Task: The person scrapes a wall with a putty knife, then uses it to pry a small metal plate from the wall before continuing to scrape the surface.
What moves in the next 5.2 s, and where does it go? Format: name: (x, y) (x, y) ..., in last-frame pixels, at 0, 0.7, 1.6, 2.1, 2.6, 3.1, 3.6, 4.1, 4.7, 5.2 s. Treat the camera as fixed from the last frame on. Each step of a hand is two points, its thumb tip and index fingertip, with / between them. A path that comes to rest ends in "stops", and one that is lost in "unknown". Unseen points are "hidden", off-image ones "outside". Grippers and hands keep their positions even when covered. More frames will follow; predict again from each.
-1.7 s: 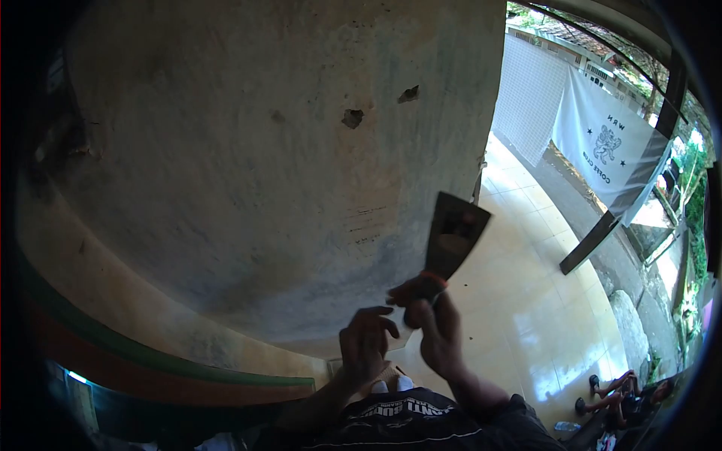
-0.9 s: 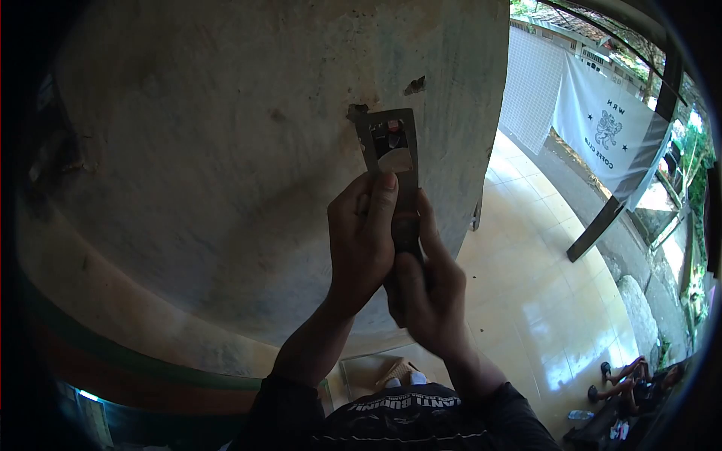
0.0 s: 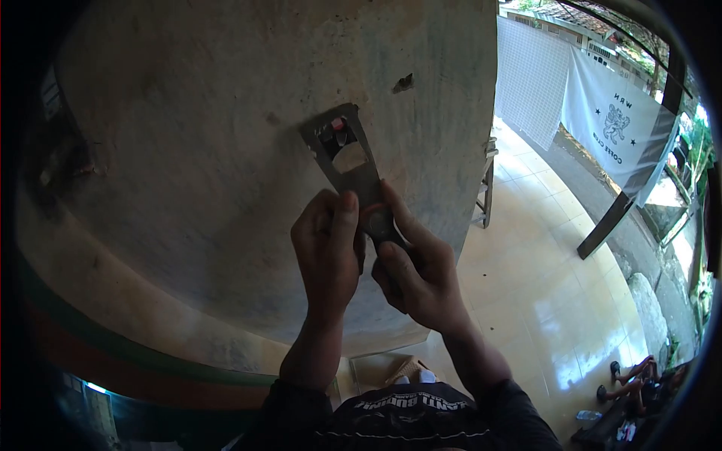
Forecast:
putty knife with black and orange handle: (368, 197) (415, 181) (418, 172) (400, 218) (368, 198) (370, 196) (408, 211) (380, 201) (384, 193) (423, 202)
left hand: (348, 191)/(362, 218) (301, 221)/(319, 213) (306, 253)/(326, 247) (365, 199)/(377, 210) (355, 143)/(354, 171) (343, 144)/(356, 157) (382, 154)/(396, 164) (355, 142)/(371, 159) (363, 138)/(370, 169) (403, 144)/(408, 171)
right hand: (386, 255)/(390, 195) (425, 220)/(425, 179) (429, 209)/(429, 163) (420, 261)/(426, 210) (405, 235)/(374, 195) (389, 246)/(389, 196) (420, 262)/(423, 208) (407, 250)/(400, 198) (414, 238)/(398, 196) (430, 245)/(428, 198)

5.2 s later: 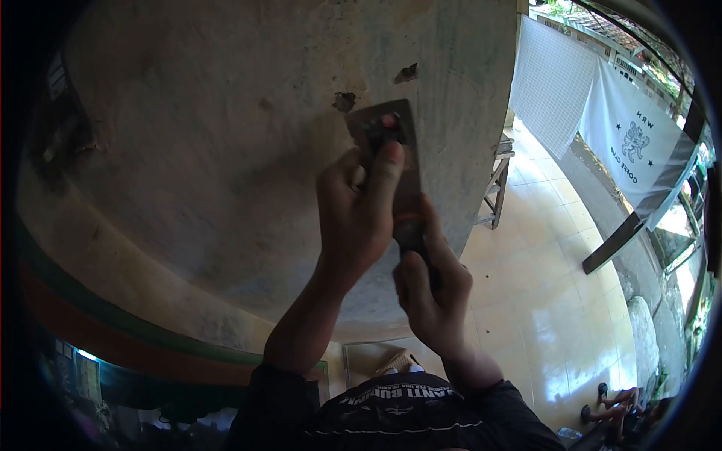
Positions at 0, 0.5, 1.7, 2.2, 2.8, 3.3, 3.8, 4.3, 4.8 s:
putty knife with black and orange handle: (407, 205) (465, 159) (451, 169) (457, 163) (472, 162) (385, 252) (364, 285) (346, 270) (290, 229)
left hand: (387, 143)/(394, 171) (240, 225)/(265, 223) (229, 230)/(232, 226) (230, 233)/(234, 228) (230, 253)/(232, 253) (320, 283)/(319, 278) (363, 330)/(371, 304) (341, 325)/(350, 317) (290, 299)/(271, 247)
right hand: (410, 252)/(416, 201) (464, 218)/(482, 159) (440, 227)/(470, 169) (450, 216)/(479, 161) (478, 217)/(486, 168) (403, 290)/(410, 245) (369, 310)/(361, 296) (323, 324)/(306, 309) (234, 244)/(280, 226)

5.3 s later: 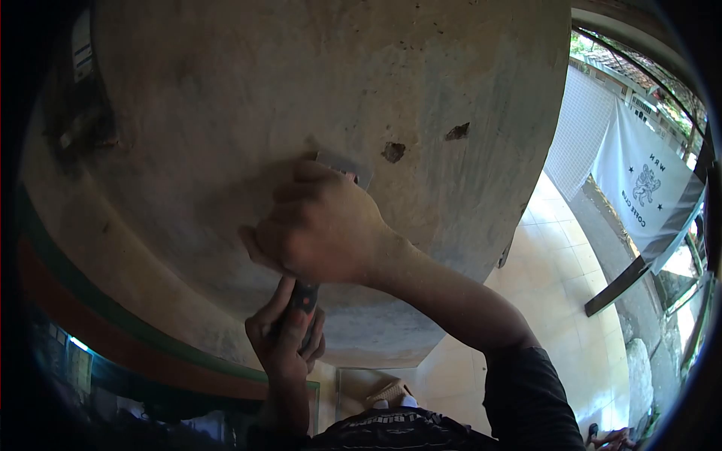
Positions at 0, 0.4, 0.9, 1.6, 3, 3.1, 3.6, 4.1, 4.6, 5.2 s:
putty knife with black and orange handle: (316, 248) (319, 226) (320, 203) (310, 221) (322, 219) (320, 236) (318, 244) (310, 203) (313, 245) (305, 188)
left hand: (299, 306)/(291, 258) (295, 292)/(290, 244) (285, 279)/(287, 232) (279, 286)/(287, 250) (294, 279)/(316, 252) (298, 291)/(317, 262) (290, 291)/(309, 269) (283, 265)/(308, 249) (292, 292)/(318, 275) (276, 258)/(303, 266)
right hand: (254, 229)/(293, 233) (272, 215)/(281, 212) (270, 187)/(278, 184) (243, 222)/(294, 219) (282, 227)/(312, 212) (282, 241)/(311, 227) (288, 242)/(314, 226) (275, 204)/(300, 188) (273, 231)/(301, 222) (253, 188)/(298, 183)

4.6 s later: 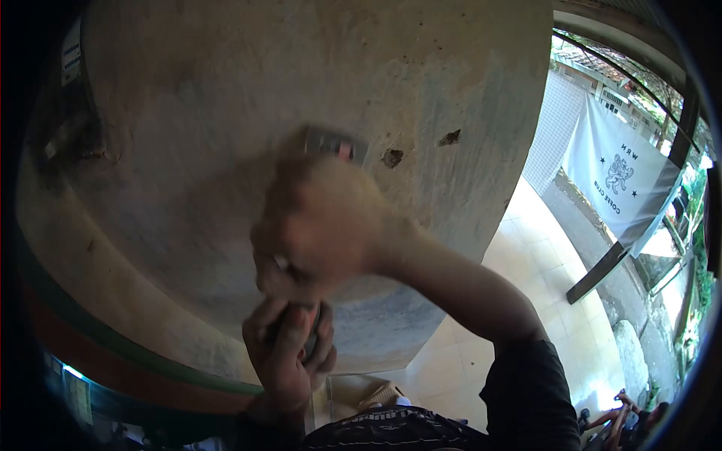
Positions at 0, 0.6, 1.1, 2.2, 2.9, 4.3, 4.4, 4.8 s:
putty knife with black and orange handle: (311, 250) (303, 197) (304, 248) (316, 242) (306, 241) (284, 246) (290, 237) (296, 191)
left hand: (297, 295)/(317, 278) (280, 264)/(303, 271) (283, 287)/(304, 284) (296, 286)/(315, 260) (283, 288)/(297, 274) (272, 285)/(292, 270) (268, 279)/(286, 264) (267, 247)/(289, 237)
right hand: (273, 240)/(299, 230) (254, 199)/(295, 193) (271, 247)/(294, 230) (283, 247)/(298, 230) (267, 243)/(290, 228) (258, 241)/(275, 227) (260, 235)/(277, 221) (256, 202)/(280, 184)

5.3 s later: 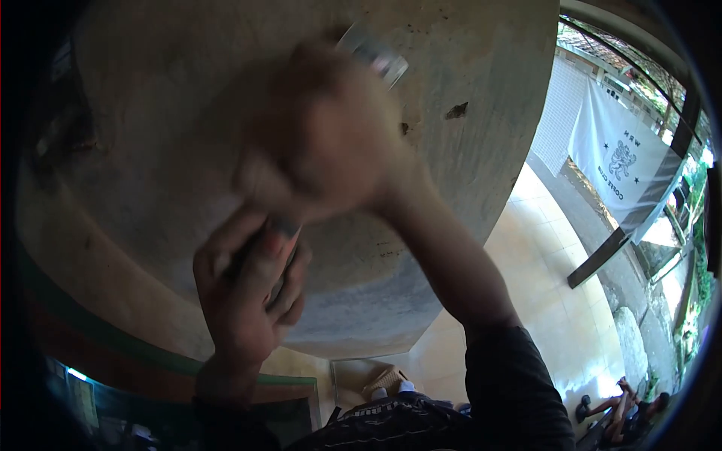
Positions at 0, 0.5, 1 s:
putty knife with black and orange handle: (305, 175) (301, 197) (315, 127)
left hand: (267, 225)/(287, 207) (269, 232)/(287, 204) (260, 180)/(275, 162)
right hand: (247, 161)/(284, 146) (227, 187)/(275, 167) (253, 106)/(291, 114)

